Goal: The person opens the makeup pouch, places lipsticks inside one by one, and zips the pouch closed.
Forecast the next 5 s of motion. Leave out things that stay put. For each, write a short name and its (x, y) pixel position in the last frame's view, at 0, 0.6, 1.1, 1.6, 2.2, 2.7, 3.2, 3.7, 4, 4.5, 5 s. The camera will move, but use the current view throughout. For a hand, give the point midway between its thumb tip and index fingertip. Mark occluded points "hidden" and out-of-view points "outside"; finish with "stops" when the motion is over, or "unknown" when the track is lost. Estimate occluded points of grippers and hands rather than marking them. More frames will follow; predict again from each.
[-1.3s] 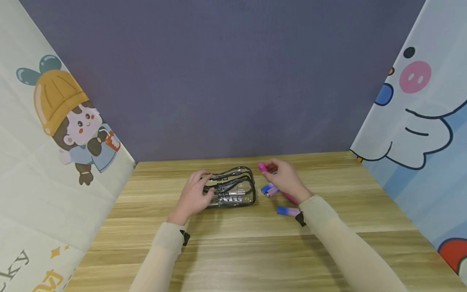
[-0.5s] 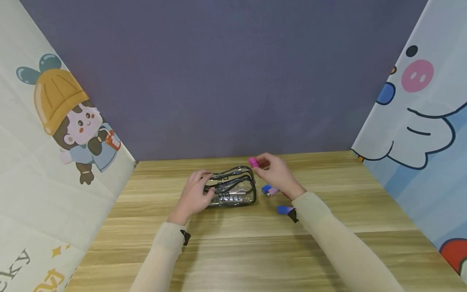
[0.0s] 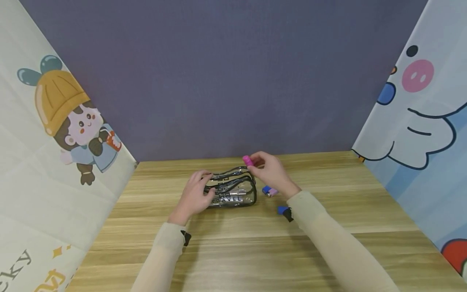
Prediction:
pink lipstick: (250, 165) (244, 163) (240, 164) (237, 167) (233, 173) (232, 174) (241, 193) stops
right hand: (250, 166) (244, 164) (240, 165) (236, 170) (232, 176) (232, 175) (232, 175) (236, 173) (242, 170) (254, 168) (265, 170)

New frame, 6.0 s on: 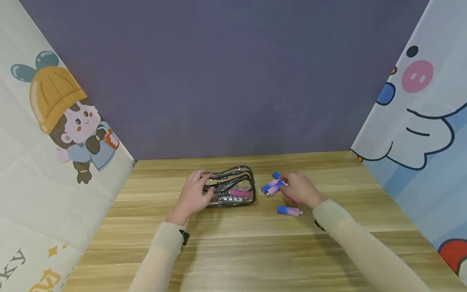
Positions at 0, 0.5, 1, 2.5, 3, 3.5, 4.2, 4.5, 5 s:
pink lipstick: (291, 197) (291, 197) (288, 194) (282, 189) (277, 184) (273, 181) (265, 179) (261, 176) (257, 172)
right hand: (284, 185) (287, 192) (288, 195) (281, 190) (276, 186) (272, 185) (265, 179) (262, 177) (258, 171)

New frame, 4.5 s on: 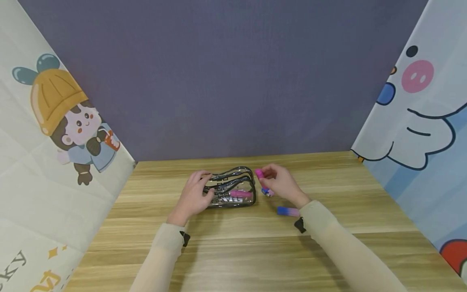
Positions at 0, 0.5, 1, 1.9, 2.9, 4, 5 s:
pink lipstick: (261, 177) (257, 173) (252, 169) (244, 163) (240, 167) (235, 173) (241, 189)
right hand: (262, 178) (258, 172) (252, 168) (245, 163) (241, 169) (235, 175) (239, 173)

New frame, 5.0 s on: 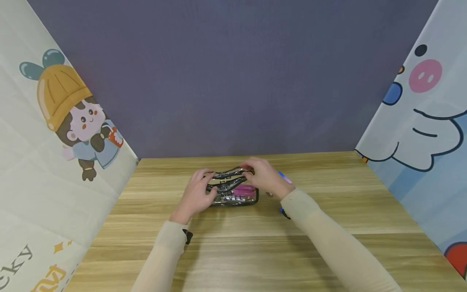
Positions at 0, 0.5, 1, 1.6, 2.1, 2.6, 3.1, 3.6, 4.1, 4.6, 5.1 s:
blue and pink gradient lipstick: (291, 211) (291, 211) (291, 211) (291, 211) (291, 211) (291, 211) (290, 211) (288, 211) (283, 207) (276, 200) (272, 190)
right hand: (243, 172) (253, 172) (261, 181) (273, 195) (281, 203) (287, 213) (292, 215) (292, 215) (283, 210) (276, 204) (272, 193)

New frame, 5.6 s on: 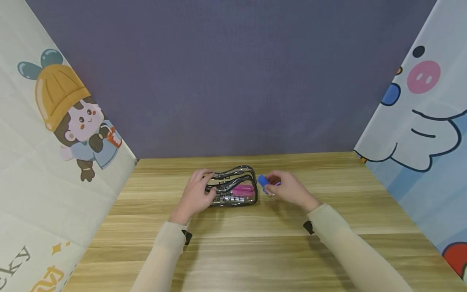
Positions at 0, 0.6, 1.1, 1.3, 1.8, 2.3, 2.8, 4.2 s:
blue and pink gradient lipstick: (266, 184) (262, 177) (257, 171) (255, 169) (249, 164) (244, 161) (241, 162) (237, 171)
right hand: (267, 185) (262, 177) (257, 170) (256, 168) (250, 164) (245, 161) (242, 162) (236, 172)

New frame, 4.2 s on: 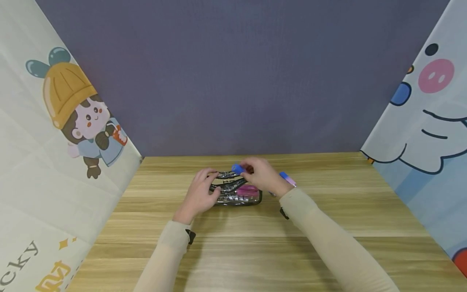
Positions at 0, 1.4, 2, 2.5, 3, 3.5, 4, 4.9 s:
right hand: (241, 172) (240, 175) (243, 173) (251, 172) (263, 170) (271, 170) (277, 168) (286, 174)

